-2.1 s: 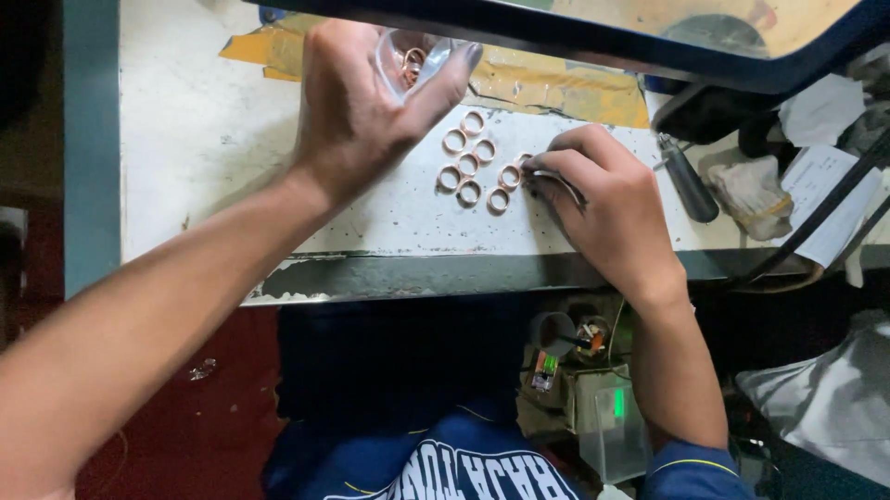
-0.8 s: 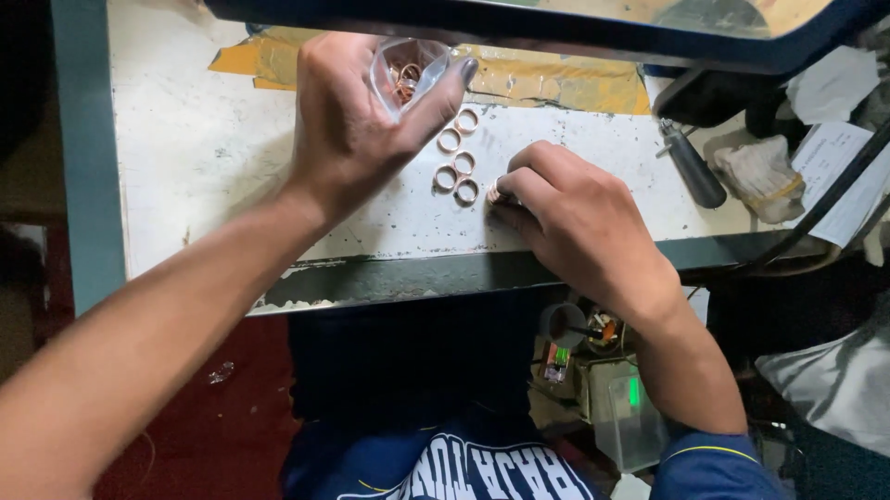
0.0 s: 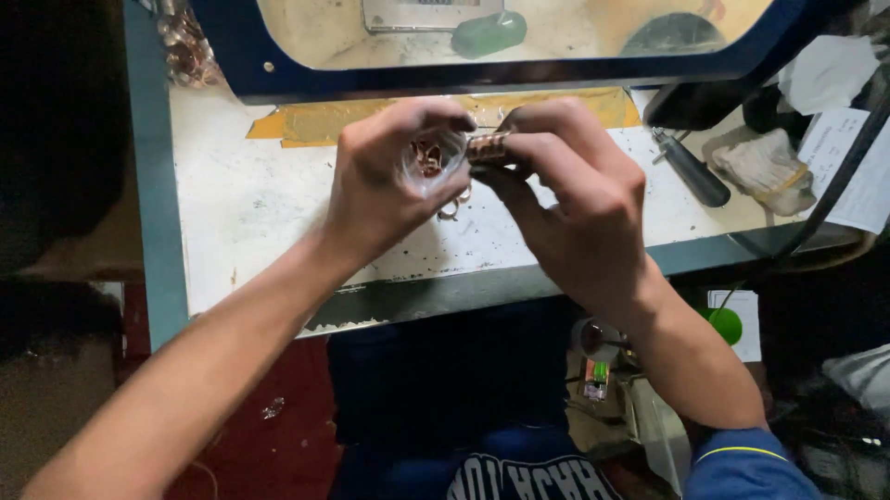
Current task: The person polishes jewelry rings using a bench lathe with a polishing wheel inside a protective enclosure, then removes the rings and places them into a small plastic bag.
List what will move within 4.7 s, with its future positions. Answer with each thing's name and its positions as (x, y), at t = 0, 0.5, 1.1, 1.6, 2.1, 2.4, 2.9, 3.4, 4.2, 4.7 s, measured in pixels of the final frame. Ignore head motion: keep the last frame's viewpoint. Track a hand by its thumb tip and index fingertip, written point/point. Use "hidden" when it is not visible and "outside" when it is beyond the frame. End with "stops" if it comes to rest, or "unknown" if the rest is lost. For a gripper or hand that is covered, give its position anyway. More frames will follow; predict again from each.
small clear plastic bag of rings: (431, 158) (426, 196) (443, 197) (435, 203) (417, 199) (418, 190) (419, 178) (406, 180) (424, 167) (407, 165)
left hand: (473, 162)/(464, 114) (460, 176)/(460, 168) (481, 177)/(462, 174) (451, 197)/(462, 112) (383, 192)/(389, 169) (387, 191)/(394, 161) (382, 178)/(380, 137) (385, 183)/(366, 161) (389, 230)/(372, 184) (387, 177)/(365, 167)
right hand: (478, 157)/(493, 142) (419, 241)/(457, 185) (503, 252)/(487, 180) (453, 186)/(447, 171) (447, 189)/(446, 164) (440, 183)/(442, 163) (449, 168)/(454, 144) (440, 167)/(439, 151) (501, 130)/(505, 119) (409, 221)/(454, 96)

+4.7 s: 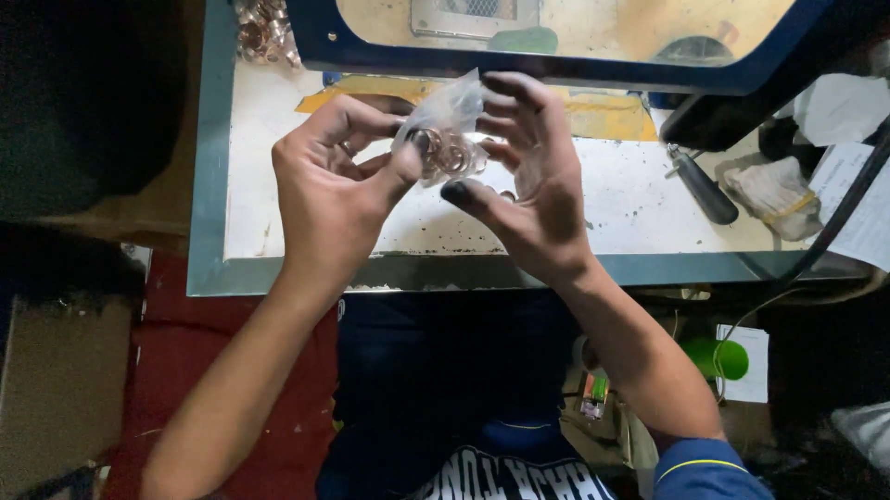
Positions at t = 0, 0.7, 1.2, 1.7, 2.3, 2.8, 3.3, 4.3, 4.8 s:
small clear plastic bag of rings: (445, 136) (461, 141) (456, 147) (455, 170) (398, 149) (406, 145) (389, 141) (418, 167) (427, 181)
bunch of four copper rings: (501, 189) (501, 189) (501, 189) (501, 189) (501, 189) (489, 155) (482, 157) (472, 171) (418, 198)
left hand: (426, 144)/(408, 135) (445, 131)/(430, 109) (445, 121)/(439, 95) (431, 150)/(432, 140) (446, 177)/(444, 128) (452, 174)/(458, 104) (451, 155)/(431, 93) (476, 187)/(450, 92) (466, 204)/(460, 112)
right hand: (440, 187)/(493, 82) (442, 180)/(452, 122) (443, 164)/(451, 101) (474, 143)/(503, 125) (517, 211)/(519, 190) (501, 145)/(510, 141) (492, 164)/(508, 153) (481, 171)/(487, 155) (454, 204)/(439, 174)

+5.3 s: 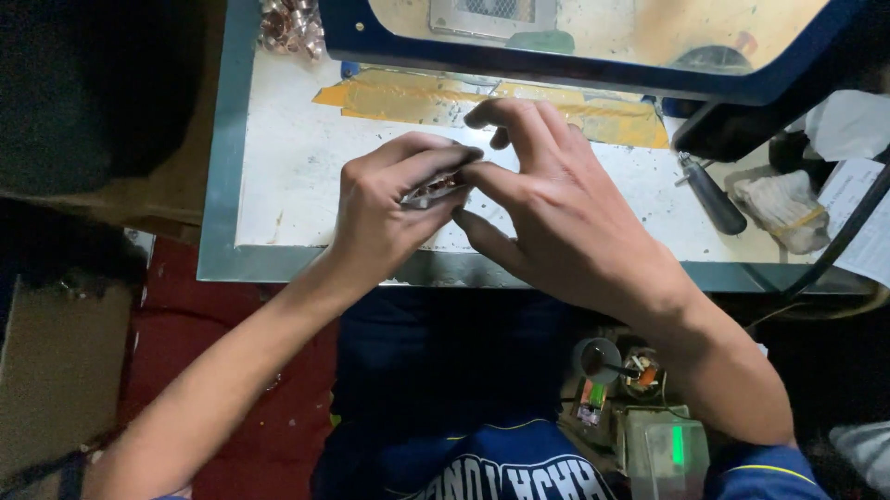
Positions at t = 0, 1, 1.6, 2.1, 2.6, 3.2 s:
small clear plastic bag of rings: (432, 190) (430, 180) (429, 183) (431, 188) (405, 205) (283, 68)
left hand: (472, 189)/(476, 145) (401, 172)/(398, 142) (407, 173)/(392, 101) (425, 181)/(398, 100) (397, 198)/(381, 154) (246, 24)/(208, 39)
right hand: (466, 217)/(471, 176) (464, 168)/(482, 135) (453, 171)/(470, 113) (431, 179)/(462, 93) (411, 195)/(425, 170) (483, 190)/(492, 142)

